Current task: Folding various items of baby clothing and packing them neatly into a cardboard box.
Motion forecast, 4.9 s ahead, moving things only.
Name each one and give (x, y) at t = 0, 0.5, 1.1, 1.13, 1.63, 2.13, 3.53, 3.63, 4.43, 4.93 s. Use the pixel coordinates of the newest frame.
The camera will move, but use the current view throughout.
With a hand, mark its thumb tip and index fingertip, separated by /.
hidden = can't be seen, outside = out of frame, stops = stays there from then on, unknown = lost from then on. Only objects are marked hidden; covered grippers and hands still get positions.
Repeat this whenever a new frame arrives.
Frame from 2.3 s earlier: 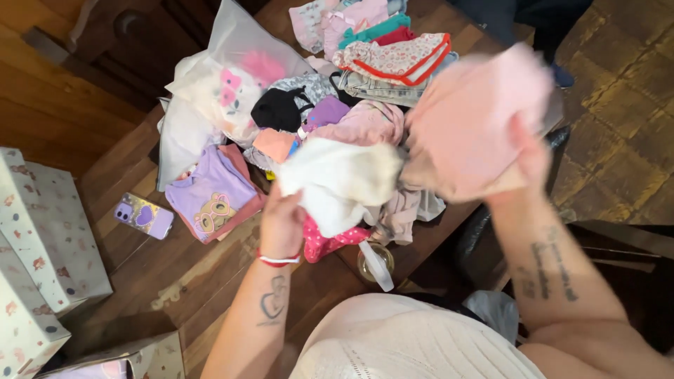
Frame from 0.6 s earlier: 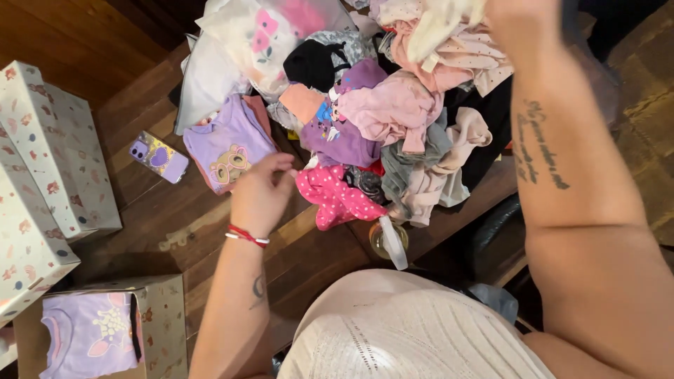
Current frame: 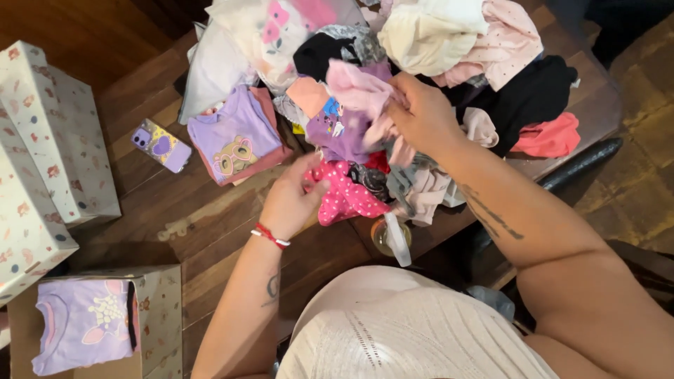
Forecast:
light pink long-sleeve baby shirt: (366, 100) (273, 206) (195, 309) (189, 311) (106, 351) (70, 333) (198, 263) (226, 262) (252, 256) (254, 257)
left hand: (327, 179)/(318, 153) (251, 188)/(254, 178) (176, 300)/(165, 295) (165, 304)/(155, 302) (55, 347)/(40, 347) outside (189, 337)/(194, 335) (228, 335)/(233, 328) (214, 324)/(204, 313) (257, 272)/(241, 250)
right hand: (386, 102)/(382, 95) (308, 176)/(286, 160) (205, 248)/(200, 243) (209, 246)/(199, 243) (170, 264)/(177, 264) (203, 229)/(202, 232) (98, 189)/(78, 181) (156, 233)/(126, 226) (330, 265)/(322, 261) (272, 272)/(256, 254)

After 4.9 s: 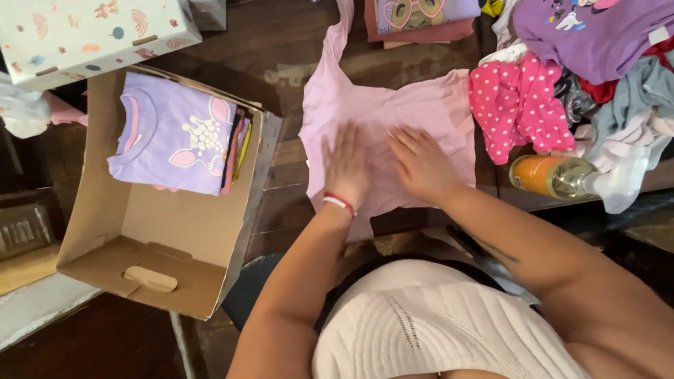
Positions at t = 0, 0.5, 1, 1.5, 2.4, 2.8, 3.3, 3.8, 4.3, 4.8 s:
left hand: (368, 160)/(361, 129) (343, 135)/(325, 102) (312, 208)/(314, 200) (290, 193)/(318, 202) (321, 206)/(316, 201) (319, 193)/(317, 193) (313, 194)/(311, 189) (320, 192)/(310, 188) (319, 189)/(309, 188) (318, 177)/(317, 183)
right hand: (394, 165)/(385, 139) (393, 143)/(400, 110) (401, 204)/(394, 188) (358, 250)/(363, 248) (418, 216)/(423, 197) (450, 184)/(454, 177) (451, 184)/(456, 177) (339, 148)/(355, 142) (369, 150)/(374, 145) (457, 173)/(457, 165)

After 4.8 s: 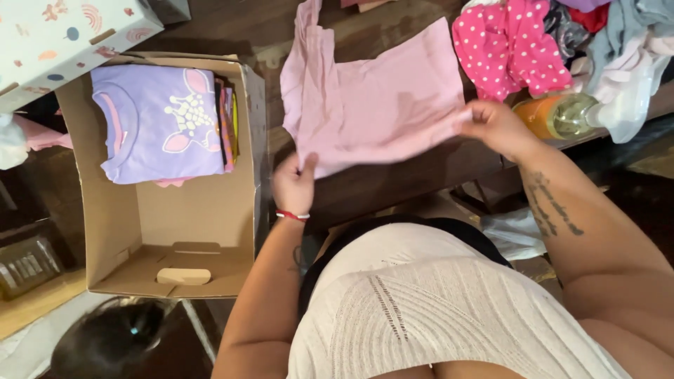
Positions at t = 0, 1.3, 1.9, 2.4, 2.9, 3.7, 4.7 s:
light pink long-sleeve baby shirt: (371, 105) (363, 125) (367, 121) (375, 118) (375, 117) (379, 123) (388, 131)
left hand: (312, 157)/(313, 163) (293, 166)/(344, 165) (287, 165)/(328, 159) (336, 166)/(331, 170) (341, 183)/(342, 182) (305, 96)/(296, 89) (307, 147)/(312, 138)
right hand: (454, 129)/(454, 121) (324, 92)/(338, 95) (440, 130)/(419, 142) (445, 137)/(446, 129) (443, 137)/(427, 123) (436, 63)/(427, 50) (326, 129)/(323, 120)

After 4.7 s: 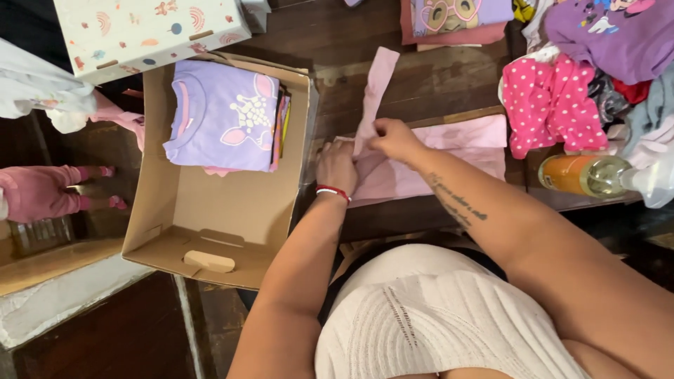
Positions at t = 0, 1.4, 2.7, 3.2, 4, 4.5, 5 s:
light pink long-sleeve baby shirt: (427, 156) (435, 170) (431, 161) (412, 165) (372, 167) stops
left hand: (348, 157)/(354, 150) (374, 149)/(380, 147) (395, 175)/(376, 137) (473, 161)/(464, 140) (343, 161)/(329, 144) (378, 180)/(359, 149) (374, 177)/(352, 149)
right hand: (368, 144)/(366, 136) (407, 243)/(413, 233) (470, 171)/(511, 146) (472, 153)/(481, 147) (382, 187)/(371, 172) (382, 195)/(375, 161) (398, 172)/(417, 141)

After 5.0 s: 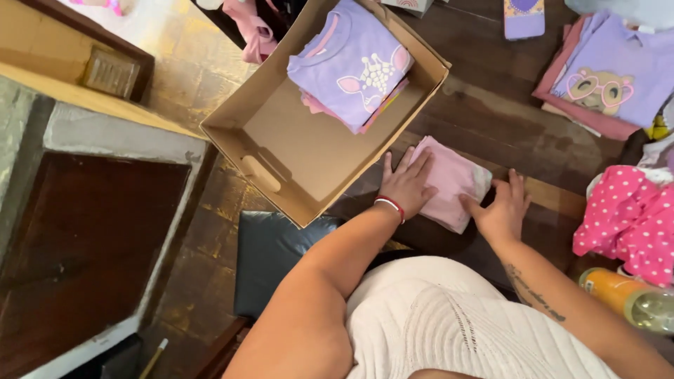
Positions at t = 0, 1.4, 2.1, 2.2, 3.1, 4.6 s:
light pink long-sleeve baby shirt: (448, 184) (488, 181) (627, 63) (626, 62) (580, 81) (580, 81)
left hand: (437, 191)/(432, 157) (476, 182)/(468, 165) (634, 41)/(632, 26) (618, 44)/(612, 32) (602, 98)/(617, 61) (556, 159)/(555, 140)
right hand: (462, 199)/(494, 183) (504, 181)/(522, 161) outside outside (629, 87)/(670, 62) outside

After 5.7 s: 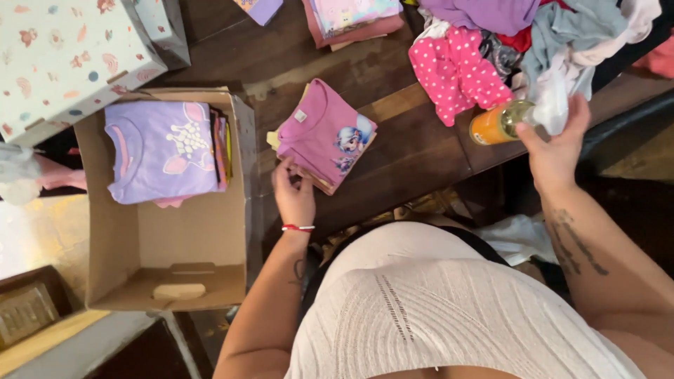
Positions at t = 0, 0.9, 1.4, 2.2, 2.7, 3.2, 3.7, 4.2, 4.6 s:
stack of folded shirts with pink cartoon top: (324, 135) (327, 134) (328, 137) (327, 133) (326, 138) (324, 133) (325, 136) (322, 135) (303, 181)
spray bottle with orange label: (511, 121) (490, 162) (500, 162) (495, 162) (477, 165) (490, 141) (483, 142) (489, 137) (489, 137)
left hand: (307, 177)/(292, 158) (351, 183)/(338, 163) (330, 136)/(334, 130) (363, 165)/(344, 130) (316, 139)/(323, 134) (347, 153)/(343, 130) (350, 159)/(344, 131) (345, 157)/(326, 129) (269, 216)/(248, 213)
right hand: (517, 124)/(579, 95) (476, 169)/(460, 150) (486, 169)/(474, 150) (486, 173)/(469, 153) (470, 175)/(453, 164) (477, 144)/(474, 117) (494, 155)/(524, 88) (399, 101)/(358, 132) (357, 167)/(293, 160)

